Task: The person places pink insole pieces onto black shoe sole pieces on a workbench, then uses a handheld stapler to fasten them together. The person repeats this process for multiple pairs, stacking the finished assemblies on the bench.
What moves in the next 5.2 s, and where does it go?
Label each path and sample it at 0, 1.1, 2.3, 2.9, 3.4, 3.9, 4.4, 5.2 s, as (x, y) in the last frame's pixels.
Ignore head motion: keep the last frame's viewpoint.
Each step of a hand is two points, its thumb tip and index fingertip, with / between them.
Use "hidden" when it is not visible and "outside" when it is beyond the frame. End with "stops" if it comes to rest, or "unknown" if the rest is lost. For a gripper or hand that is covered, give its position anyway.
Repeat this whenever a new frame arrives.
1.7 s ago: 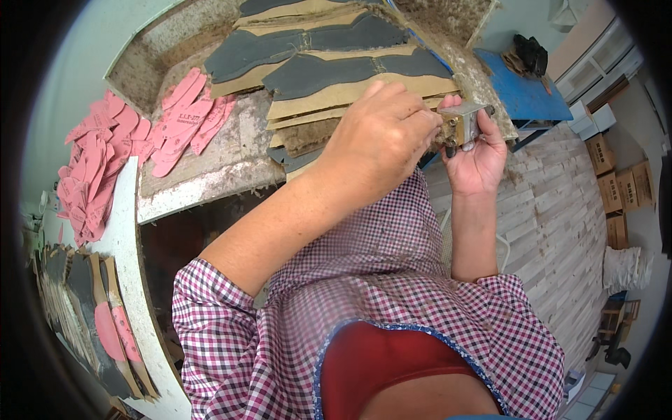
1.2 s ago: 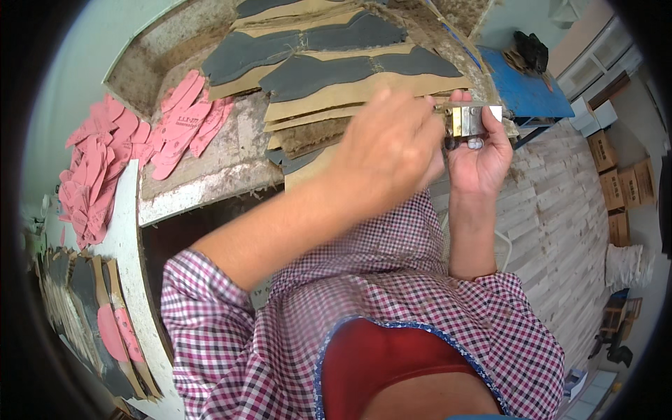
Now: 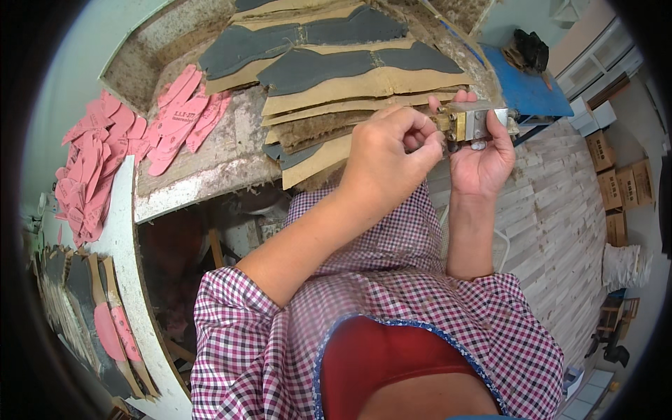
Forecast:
metal glue spray gun: (471, 123) (450, 82) (445, 78) (450, 78) (451, 78) (453, 77) (454, 79) (448, 78)
left hand: (438, 144)/(432, 132) (315, 140)/(334, 111) (181, 145)/(205, 184) (197, 173)/(208, 168) (184, 197)/(175, 175) (190, 223)/(169, 198) (192, 228)/(179, 192) (190, 221)/(174, 184)
right hand: (490, 114)/(480, 101) (466, 70)/(455, 57) (456, 66)/(449, 59) stops

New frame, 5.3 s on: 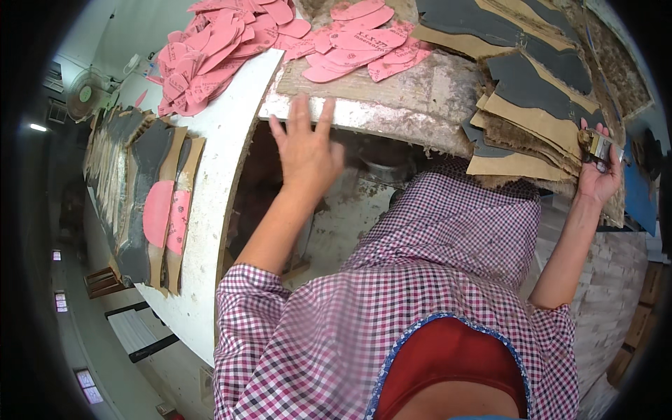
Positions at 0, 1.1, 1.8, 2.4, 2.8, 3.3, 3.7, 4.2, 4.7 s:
metal glue spray gun: (596, 146) (595, 145) (637, 184) (625, 157) (627, 155) (622, 199) (619, 199) (608, 166) (600, 166)
plain pink half-oval piece: (357, 9) (357, 9) (367, 6) (367, 12) (492, 31) (573, 132) (569, 124) (563, 127) (577, 136)
left hand: (332, 145)/(336, 101) (330, 155)/(325, 158) (357, 41)/(357, 32) (350, 10)/(346, 13) (479, 19)/(471, 20) (568, 120)/(562, 112) (562, 110)/(555, 104) (554, 113)/(549, 101) (556, 129)/(568, 118)
right hand: (610, 144)/(605, 130) (609, 144)/(604, 130) (643, 185)/(651, 168) (617, 150)/(635, 150) (623, 149)/(639, 151) (627, 197)/(633, 192) (626, 197)/(630, 188) (618, 166)/(613, 153) (615, 169)/(612, 157)

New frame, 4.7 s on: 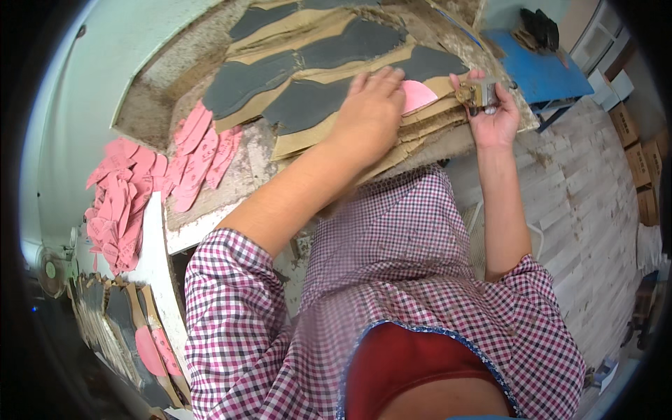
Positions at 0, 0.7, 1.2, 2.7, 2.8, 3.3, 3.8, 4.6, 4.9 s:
metal glue spray gun: (478, 94) (464, 68) (454, 72) (362, 85) (351, 86) (460, 79) (451, 90) (514, 107) (444, 108)
plain pink half-oval piece: (407, 99) (395, 101) (395, 102) (382, 157) (378, 158) (391, 157) (392, 153) hidden hidden
black and tan shoe upper: (373, 92) (378, 89) (375, 90) (368, 140) (366, 140) (373, 137) (374, 135) (394, 103) (374, 109)
left hand: (387, 107)/(396, 85) (317, 103)/(296, 89) (302, 85)/(296, 75) (305, 173)/(301, 139) (305, 173)/(301, 138) (305, 174)/(301, 140) (305, 171)/(302, 137) (314, 147)/(347, 131) (312, 161)/(329, 150)
right hand: (496, 83)/(487, 75) (451, 65)/(471, 46) (437, 72)/(459, 49) (344, 96)/(371, 54) (336, 99)/(363, 54) (441, 79)/(468, 60) (433, 96)/(464, 69) (519, 110)/(542, 77) (435, 111)/(462, 78)

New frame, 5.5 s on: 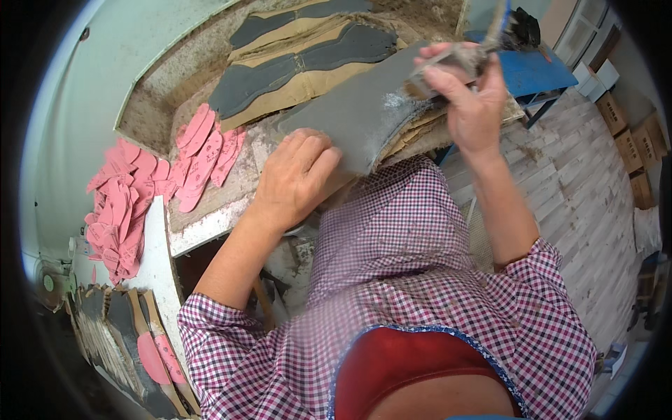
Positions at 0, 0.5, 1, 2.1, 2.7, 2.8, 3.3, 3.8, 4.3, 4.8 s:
metal glue spray gun: (445, 70) (469, 39) (436, 65) (448, 88) (468, 87) (467, 87) (468, 91) (461, 99) (464, 82) (437, 77)
plain pink half-oval piece: hidden hidden (339, 67) (163, 341) (128, 326) (128, 324) (130, 334) stops
printed pink half-oval piece: (200, 132) (200, 132) (200, 132) (200, 132) (200, 132) (200, 132) (200, 132) (205, 122) (195, 158) (197, 167)
black and tan shoe upper: (370, 109) (375, 105) (315, 66) (150, 341) (120, 328) (119, 324) (121, 332) stops
overlapping stack of black and tan shoe uppers: (118, 344) (118, 344) (118, 344) (114, 357) (104, 340) (104, 336) (99, 327) stops
left hand: (324, 165)/(333, 153) (328, 176)/(340, 161) (271, 112)/(266, 99) (178, 361)/(149, 382) (141, 340)/(130, 366) (139, 338)/(127, 365) (127, 291)/(117, 287) (213, 127)/(201, 128) (182, 155)/(181, 146) (190, 169)/(183, 164)
right hand: (435, 69)/(453, 49) (450, 34)/(470, 21) (453, 57)/(436, 42) (458, 73)/(442, 64) (477, 74)/(461, 66) (477, 73)/(462, 65) (476, 79)/(462, 68) (470, 90)/(457, 75) (466, 84)/(475, 56) (421, 81)/(442, 53)

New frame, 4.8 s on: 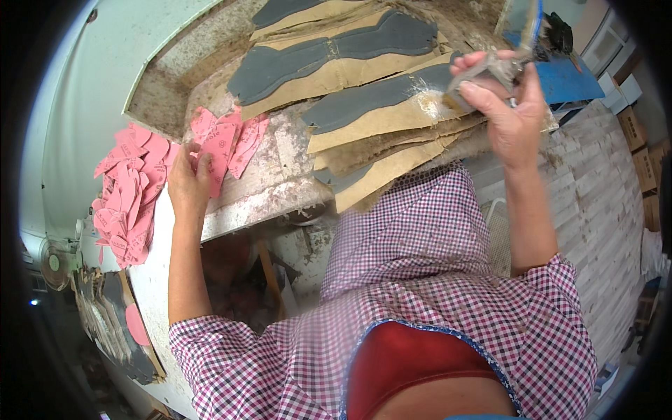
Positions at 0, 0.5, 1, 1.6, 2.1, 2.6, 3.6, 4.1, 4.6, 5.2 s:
metal glue spray gun: (485, 82) (511, 85) (512, 101) (510, 104) (535, 85) (439, 83) (492, 32) (426, 59) (485, 51) (461, 80)
printed pink half-oval piece: (214, 155) (198, 155) (437, 94) (434, 108) (440, 104) (418, 120) (435, 130) (423, 133) stops
black and tan shoe upper: (394, 106) (394, 106) (394, 106) (394, 106) (394, 106) (388, 103) (404, 117) (396, 127) (404, 122) (402, 123)
left hand: (205, 156)/(198, 151) (184, 155)/(185, 152) (426, 90)/(413, 84) (418, 104)/(397, 86) (406, 92)/(374, 64) (334, 99)/(311, 92) (345, 153)/(342, 119) (353, 154)/(344, 121) stops
right hand: (469, 85)/(491, 58) (506, 81)/(522, 63) (523, 94)/(514, 83) (522, 97)/(512, 86) (528, 80)/(542, 66) (427, 91)/(450, 54) (469, 35)/(485, 15) (405, 64)/(429, 31) (466, 48)/(486, 31) (450, 82)/(475, 57)

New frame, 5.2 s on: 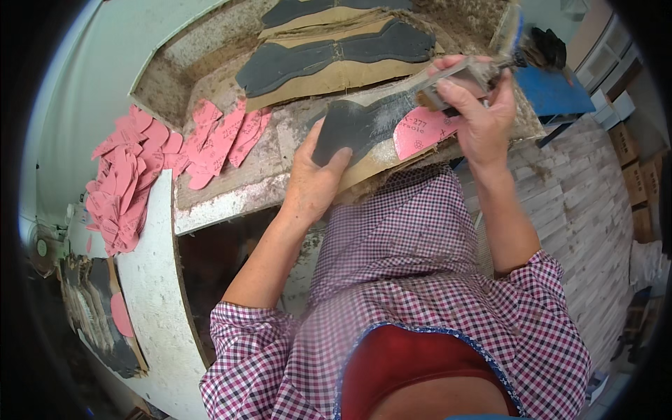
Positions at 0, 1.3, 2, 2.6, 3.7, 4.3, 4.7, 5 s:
metal glue spray gun: (458, 83) (489, 101) (452, 74) (520, 81) (507, 110) (502, 112) (499, 93) (497, 91)
printed pink half-oval piece: (425, 131) hidden hidden hidden (131, 327) (130, 333) stops
printed pink half-oval piece: (196, 142) (196, 142) (196, 142) (196, 142) (196, 142) (210, 128) (216, 125) (197, 126)
black and tan shoe upper: (400, 124) (412, 111) (407, 116) (421, 108) (120, 327) stops
left hand: (352, 150)/(346, 120) (352, 149)/(367, 138) (353, 155)/(369, 145) (346, 150)/(371, 124) (134, 363)/(131, 370) (233, 150)/(215, 145) (226, 144)/(199, 136) (211, 135)/(193, 123)
right hand: (447, 84)/(471, 63) (477, 103)/(498, 81) (443, 72)/(463, 47) (519, 72)/(529, 63) (519, 96)/(507, 87) (518, 106)/(505, 94) (497, 95)/(515, 71) (485, 94)/(508, 73)

